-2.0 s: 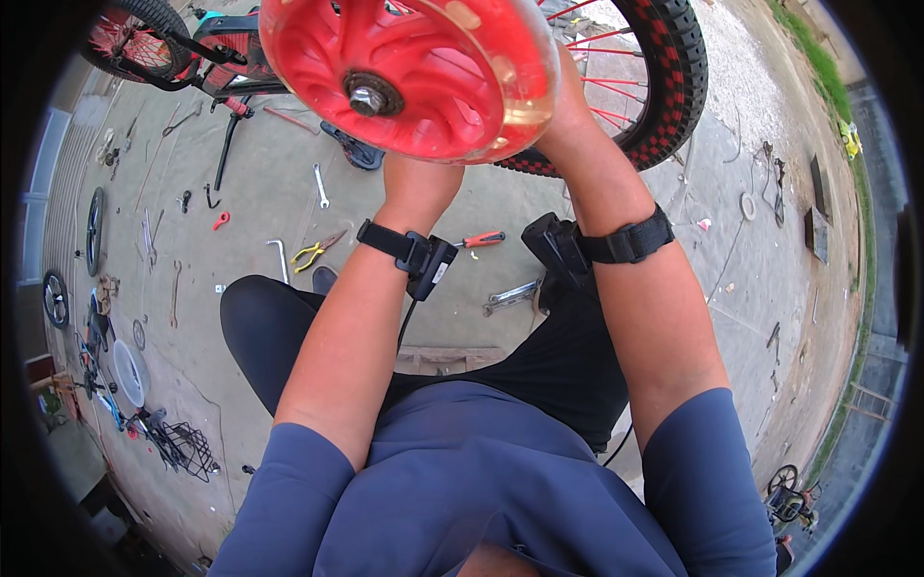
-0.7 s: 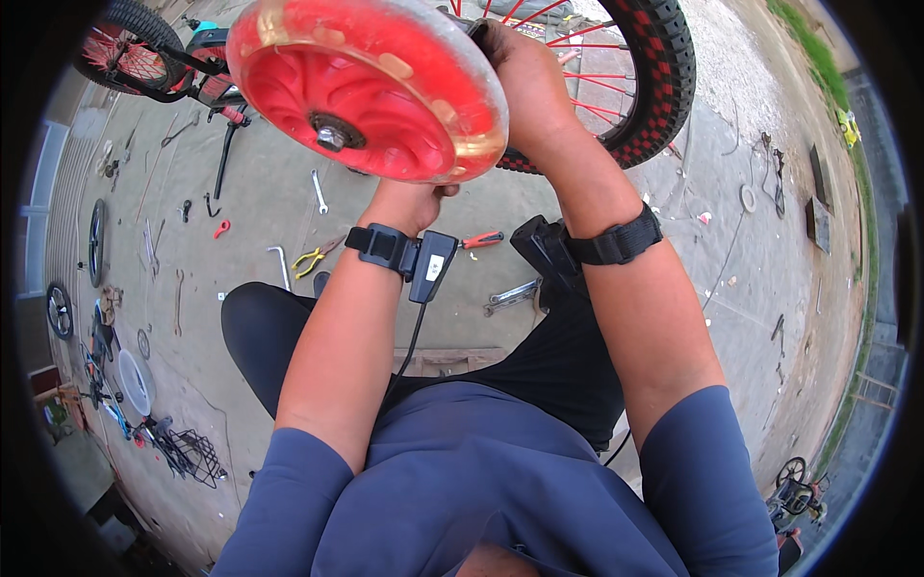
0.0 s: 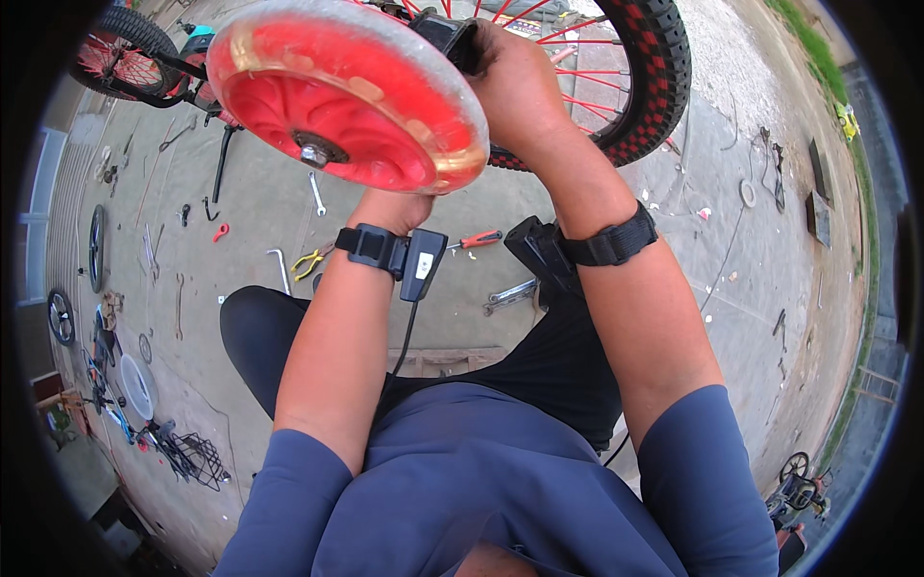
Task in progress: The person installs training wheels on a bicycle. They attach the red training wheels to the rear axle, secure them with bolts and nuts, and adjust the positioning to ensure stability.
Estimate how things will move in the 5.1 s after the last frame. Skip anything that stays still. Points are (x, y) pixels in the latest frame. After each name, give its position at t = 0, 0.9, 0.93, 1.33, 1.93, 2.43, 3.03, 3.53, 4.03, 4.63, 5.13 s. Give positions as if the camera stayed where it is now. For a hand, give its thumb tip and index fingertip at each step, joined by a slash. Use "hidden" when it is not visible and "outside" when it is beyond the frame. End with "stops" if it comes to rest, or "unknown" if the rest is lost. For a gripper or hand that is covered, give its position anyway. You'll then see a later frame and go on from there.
red training wheel with black bracket: (348, 98) (344, 103) (344, 103) (346, 120) (347, 139) (348, 143) (280, 164) (502, 117) (336, 160) stops
left hand: (424, 109)/(442, 125) (419, 112)/(435, 122) (419, 113)/(435, 123) (429, 116)/(429, 132) (428, 111)/(438, 128) (431, 113)/(440, 139) (371, 161)/(379, 161) (228, 186)/(249, 179) (182, 225)/(204, 212) stops
right hand: (441, 74)/(451, 48) (441, 77)/(446, 47) (441, 77)/(446, 48) (440, 76)/(452, 53) (444, 82)/(453, 54) (444, 86)/(455, 56) (450, 89)/(463, 58) (554, 105)/(543, 103) (492, 115)/(473, 130) (499, 121)/(473, 128) (510, 137)/(495, 140)

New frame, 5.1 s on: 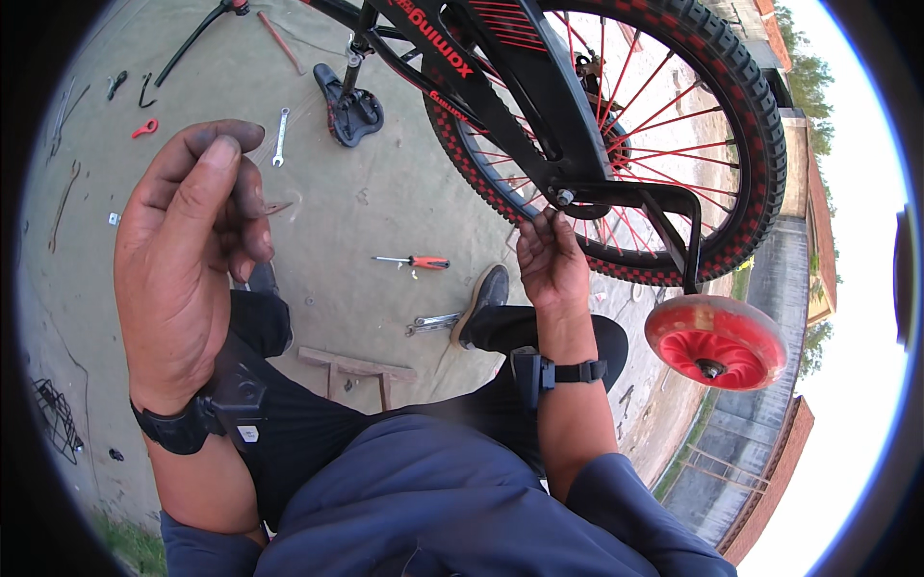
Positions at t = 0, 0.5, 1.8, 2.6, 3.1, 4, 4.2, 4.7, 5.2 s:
left hand: (215, 144)/(256, 136) (186, 132)/(232, 119) (106, 157)/(139, 117) (210, 92)/(232, 91) (238, 85)/(243, 88) (178, 64)/(189, 75) (152, 67)/(166, 72) unknown
right hand: (563, 219)/(548, 213) (507, 232)/(496, 232) (425, 268)/(423, 265) (421, 252)/(418, 247) (415, 217)/(403, 212) (430, 180)/(409, 177) (413, 171)/(390, 168) (352, 214)/(335, 208) (383, 252)/(383, 235)

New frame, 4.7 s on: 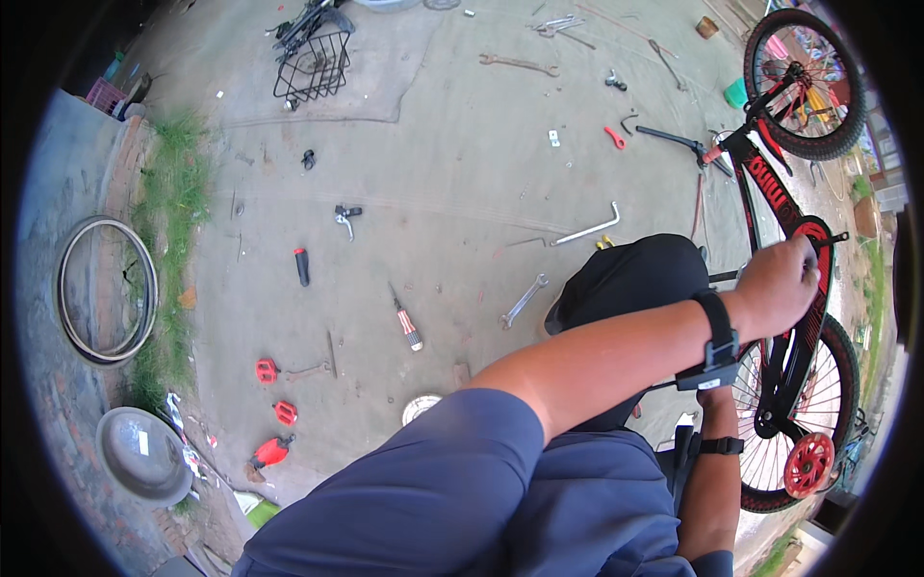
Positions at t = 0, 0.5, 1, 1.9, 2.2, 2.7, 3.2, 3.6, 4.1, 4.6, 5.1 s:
left hand: (810, 270)/(803, 265) (557, 256)/(546, 249) (473, 321)/(468, 321) (425, 247)/(416, 249) (439, 253)/(431, 255) (462, 245)/(455, 248) (483, 208)/(481, 211) (550, 184)/(552, 183) (595, 249)/(597, 226) (593, 231)/(582, 218) (524, 227)/(499, 225)
right hand: (710, 340)/(699, 329) (704, 367)/(700, 362) (656, 351)/(652, 348) (566, 354)/(573, 353) (566, 355)/(573, 355) (589, 344)/(593, 340) (678, 305)/(678, 301) (764, 235)/(761, 224) (707, 167)/(704, 165) (658, 131)/(651, 131) (711, 192)/(689, 189)

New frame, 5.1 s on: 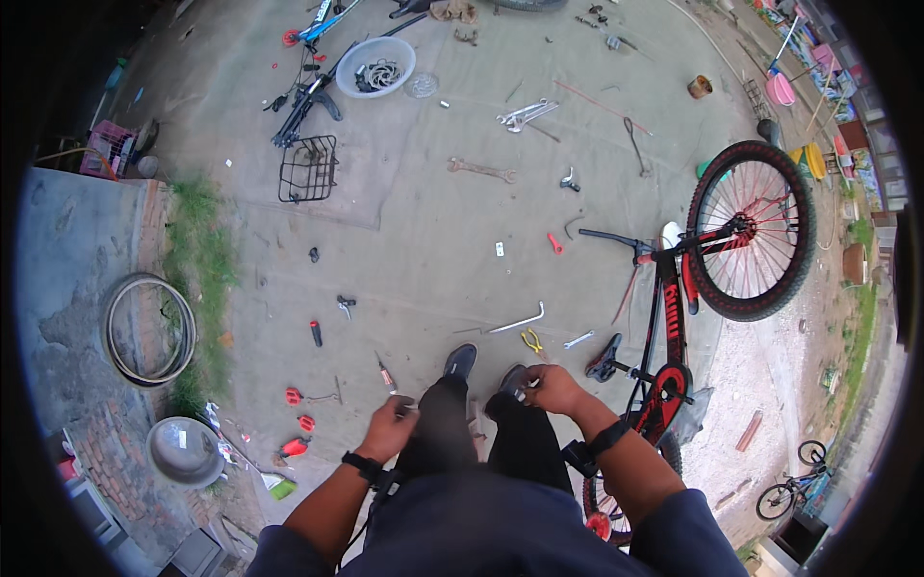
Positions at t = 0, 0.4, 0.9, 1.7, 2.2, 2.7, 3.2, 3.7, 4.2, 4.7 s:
rusty washer: hidden hidden hidden hidden hidden hidden hidden (518, 52) (500, 71) (473, 101)
left hand: (415, 413)/(410, 402) (325, 393)/(322, 385) (318, 245)/(320, 245) (328, 86)/(329, 92) (319, 130)/(316, 139) (319, 152)/(314, 159) (331, 125)/(328, 133) (374, 57)/(371, 64) (356, 16)/(354, 23) (395, 17)/(393, 23)
right hand: (528, 391)/(521, 381) (586, 357)/(580, 348) (577, 261)/(574, 268) (541, 104)/(542, 112) (539, 96)/(544, 102) (534, 111)/(540, 113) (523, 101)/(524, 109) (517, 47)/(514, 55) (458, 29)/(451, 36) (476, 101)/(474, 97)

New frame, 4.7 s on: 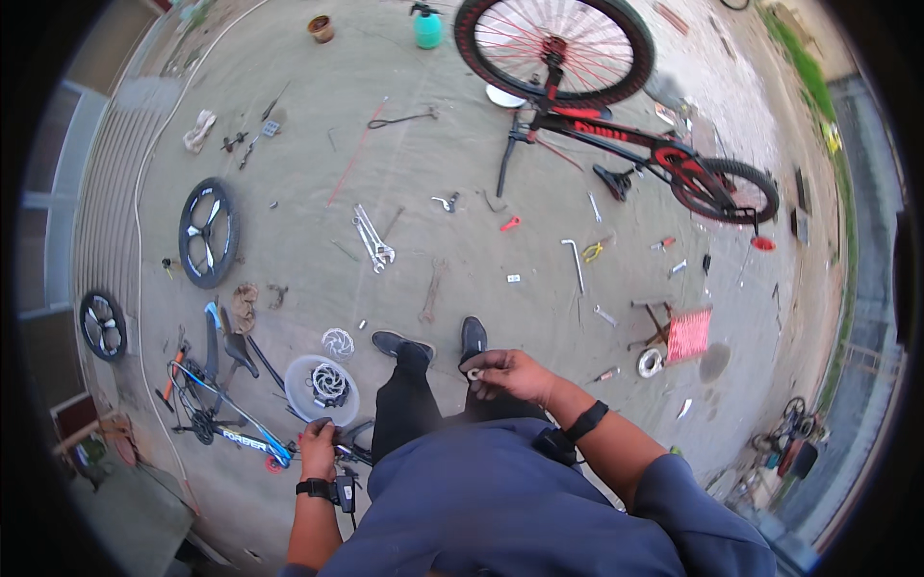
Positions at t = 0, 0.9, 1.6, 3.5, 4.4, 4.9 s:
rusty washer: (474, 374) hidden (521, 446) hidden hidden hidden
left hand: (330, 424)/(331, 420) (334, 358)/(333, 355) (390, 342)/(386, 337) (678, 324)/(680, 313) (672, 311)/(679, 295) (679, 331)/(681, 318)
right hand: (477, 374)/(463, 369) (490, 434)/(486, 434) (525, 445)/(517, 435) (645, 418)/(642, 419) (623, 382)/(622, 386) (676, 405)/(672, 405)

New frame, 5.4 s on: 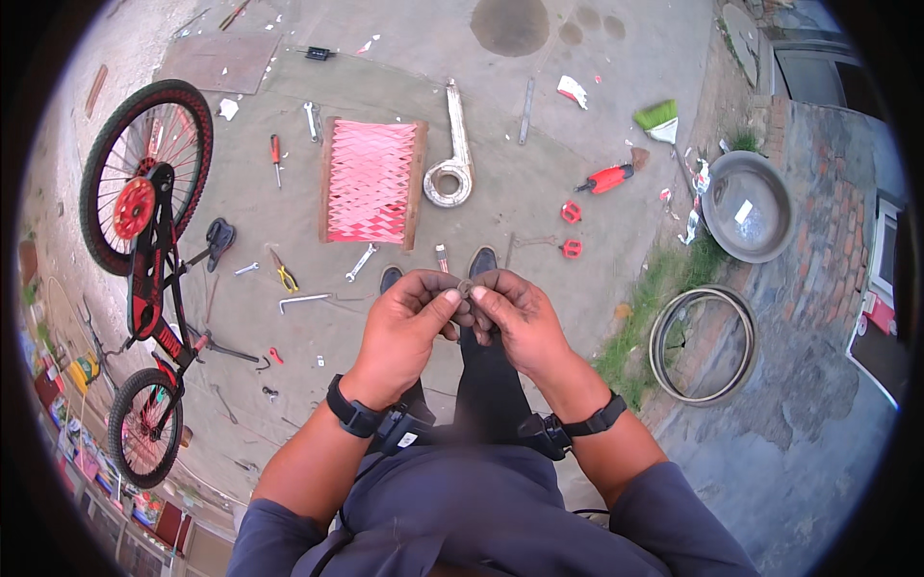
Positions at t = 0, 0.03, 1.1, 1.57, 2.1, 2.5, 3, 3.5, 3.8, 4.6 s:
gray metal washer: (461, 293) (458, 297) (465, 373) (472, 391) (480, 402) (462, 394) (395, 370) (387, 372) (388, 366) (412, 369)
rusty washer: (468, 290) (465, 294) (474, 364) (476, 386) (486, 398) (522, 403) (557, 374) (560, 368) (561, 364) (507, 402)
silver axle nut: hidden hidden hidden hidden hidden (514, 423) (549, 397) (558, 397) (556, 392) (516, 428)
left hand: (453, 294)/(459, 287) (450, 297)/(456, 292) (457, 383)/(454, 378) (462, 406)/(458, 405) (480, 420)/(478, 391) (465, 409)/(458, 382) (401, 387)/(387, 360) (395, 387)/(380, 362) (396, 380)/(382, 358) (416, 383)/(407, 363)
right hand: (479, 288)/(468, 295) (478, 293)/(466, 300) (491, 362)/(472, 367) (497, 389)/(471, 385) (507, 395)/(489, 402) (544, 377)/(502, 379) (559, 372)/(545, 350) (571, 365)/(554, 346) (598, 350)/(550, 342) (509, 402)/(488, 393)

